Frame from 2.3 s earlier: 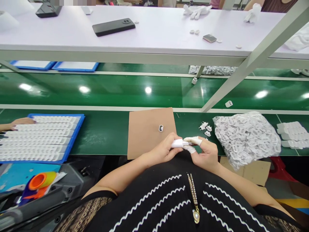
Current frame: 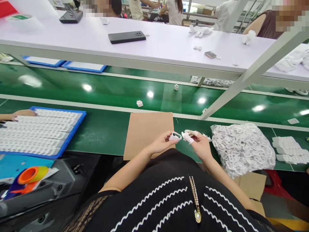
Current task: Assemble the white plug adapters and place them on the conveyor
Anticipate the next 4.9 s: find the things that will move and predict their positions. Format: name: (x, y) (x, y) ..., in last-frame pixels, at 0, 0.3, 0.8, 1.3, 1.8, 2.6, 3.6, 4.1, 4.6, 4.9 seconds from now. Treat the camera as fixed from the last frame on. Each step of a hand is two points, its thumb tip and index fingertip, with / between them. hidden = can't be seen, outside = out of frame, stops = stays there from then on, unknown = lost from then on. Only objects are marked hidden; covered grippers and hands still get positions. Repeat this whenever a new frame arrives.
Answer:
white adapter housing: (175, 137) (175, 139) (176, 140) (185, 145) (181, 140) (153, 101) (149, 113) (135, 152) stops
white two-pin plug cap: (185, 136) (180, 138) (183, 140) (189, 146) (184, 142) hidden hidden hidden hidden hidden
white adapter housing: (205, 111) (205, 111) (205, 111) (205, 111) (205, 111) (205, 111) (193, 122) hidden hidden hidden
white two-pin plug cap: hidden hidden hidden hidden hidden (204, 137) (190, 147) (215, 142) (227, 168) (229, 178)
left hand: (178, 141)/(179, 137) (180, 143)/(181, 141) (180, 145)/(182, 143) (183, 150)/(183, 148) (181, 146)/(180, 144) (153, 106)/(151, 104) (177, 129)/(177, 127) (198, 147)/(194, 140) (221, 174)/(220, 166) (228, 186)/(224, 177)
right hand: (185, 136)/(185, 132) (183, 138)/(182, 134) (185, 141)/(183, 138) (188, 146)/(188, 142) (182, 144)/(181, 139) (205, 139)/(204, 135) (189, 145)/(191, 146) (213, 145)/(216, 138) (231, 174)/(230, 163) (234, 183)/(233, 176)

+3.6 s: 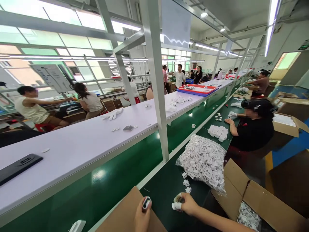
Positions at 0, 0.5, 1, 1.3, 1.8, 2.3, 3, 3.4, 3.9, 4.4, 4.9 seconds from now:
white adapter housing: (146, 204) hidden outside outside outside hidden hidden outside outside outside hidden
white two-pin plug cap: (176, 206) (182, 185) (203, 212) (212, 222) outside outside outside (211, 216) (221, 229) outside outside
left hand: (150, 200)/(150, 195) (174, 213)/(169, 203) (206, 224)/(200, 212) (218, 231)/(210, 221) outside outside outside/(207, 229) (221, 231)/(208, 209) outside/(215, 215) outside/(214, 213) outside/(190, 212)
right hand: (173, 207)/(176, 203) (183, 193)/(181, 179) (208, 215)/(201, 201) (217, 222)/(211, 214) (225, 231)/(219, 224) outside outside/(211, 230) (219, 227)/(207, 209) outside/(213, 222) outside/(215, 230) outside/(198, 231)

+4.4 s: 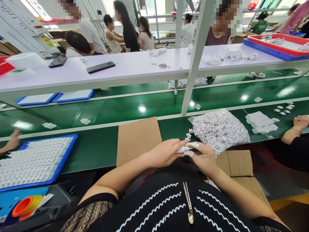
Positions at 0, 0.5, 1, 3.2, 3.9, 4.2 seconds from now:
white adapter housing: (180, 150) (173, 151) (172, 147) (174, 164) (168, 146) (171, 149)
white two-pin plug cap: (186, 150) (180, 149) (180, 146) (180, 164) (173, 145) (175, 149)
left hand: (183, 156)/(191, 141) (179, 158)/(178, 135) (176, 153)/(179, 137) (178, 176)/(186, 157) (168, 135)/(174, 135) (170, 138)/(177, 138)
right hand: (187, 151)/(185, 146) (178, 150)/(177, 145) (179, 148)/(178, 142) unknown

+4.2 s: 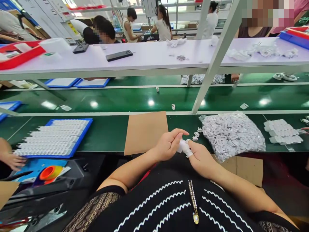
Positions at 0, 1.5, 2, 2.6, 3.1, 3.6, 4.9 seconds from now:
white adapter housing: (181, 146) (152, 129) (149, 116) (147, 114) (142, 116) (144, 114) (148, 121)
white two-pin plug cap: (185, 147) (164, 132) (162, 124) (165, 121) (158, 125) stops
left hand: (182, 135)/(188, 137) (156, 124)/(164, 127) (160, 122)/(162, 123) (161, 125)/(164, 119) (152, 115)/(159, 122) (155, 113)/(160, 122) (156, 122)/(160, 126)
right hand: (187, 151)/(190, 155) (163, 136)/(163, 135) unknown

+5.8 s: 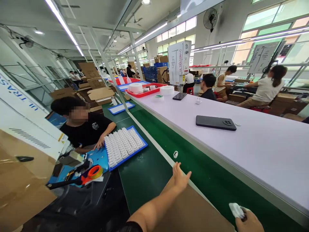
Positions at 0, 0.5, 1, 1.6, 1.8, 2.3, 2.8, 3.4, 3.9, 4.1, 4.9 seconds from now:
white adapter housing: (230, 227) (233, 199) (222, 195) stops
white adapter housing: (176, 154) (173, 150) (201, 180) outside outside outside hidden hidden hidden hidden hidden
left hand: (190, 174)/(181, 164) (175, 153)/(170, 150) (195, 180)/(193, 176) outside outside outside outside unknown

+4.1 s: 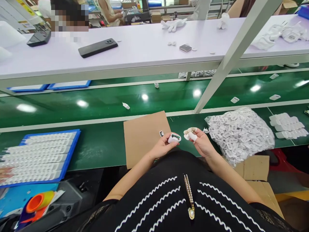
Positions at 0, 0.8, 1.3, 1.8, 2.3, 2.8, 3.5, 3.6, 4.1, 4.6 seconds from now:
white adapter housing: (175, 138) (173, 144) (196, 145) (203, 149) (178, 130) (149, 102) (140, 103) stops
white two-pin plug cap: (188, 135) (180, 140) (184, 143) (187, 146) (182, 138) hidden hidden hidden hidden hidden
white adapter housing: (162, 133) (162, 133) (162, 133) (162, 133) (162, 133) (162, 133) (161, 132) (161, 133) (174, 138) (172, 140)
white two-pin plug cap: hidden hidden hidden hidden hidden (202, 135) (186, 131) (182, 132) (182, 136) (183, 137)
left hand: (178, 143)/(178, 138) (179, 147)/(180, 142) (182, 149)/(183, 146) (185, 152)/(182, 149) (180, 142)/(180, 137) (155, 111)/(153, 108) (162, 134)/(154, 128) (167, 137)/(159, 131) (179, 140)/(175, 135) (177, 142)/(178, 139)
right hand: (187, 134)/(188, 132) (181, 142)/(179, 137) (185, 144)/(182, 141) (187, 146)/(184, 143) (182, 139)/(183, 134) (202, 138)/(199, 133) (184, 130)/(186, 129) (180, 131)/(182, 130) (184, 137)/(182, 134) (182, 139)/(182, 132)

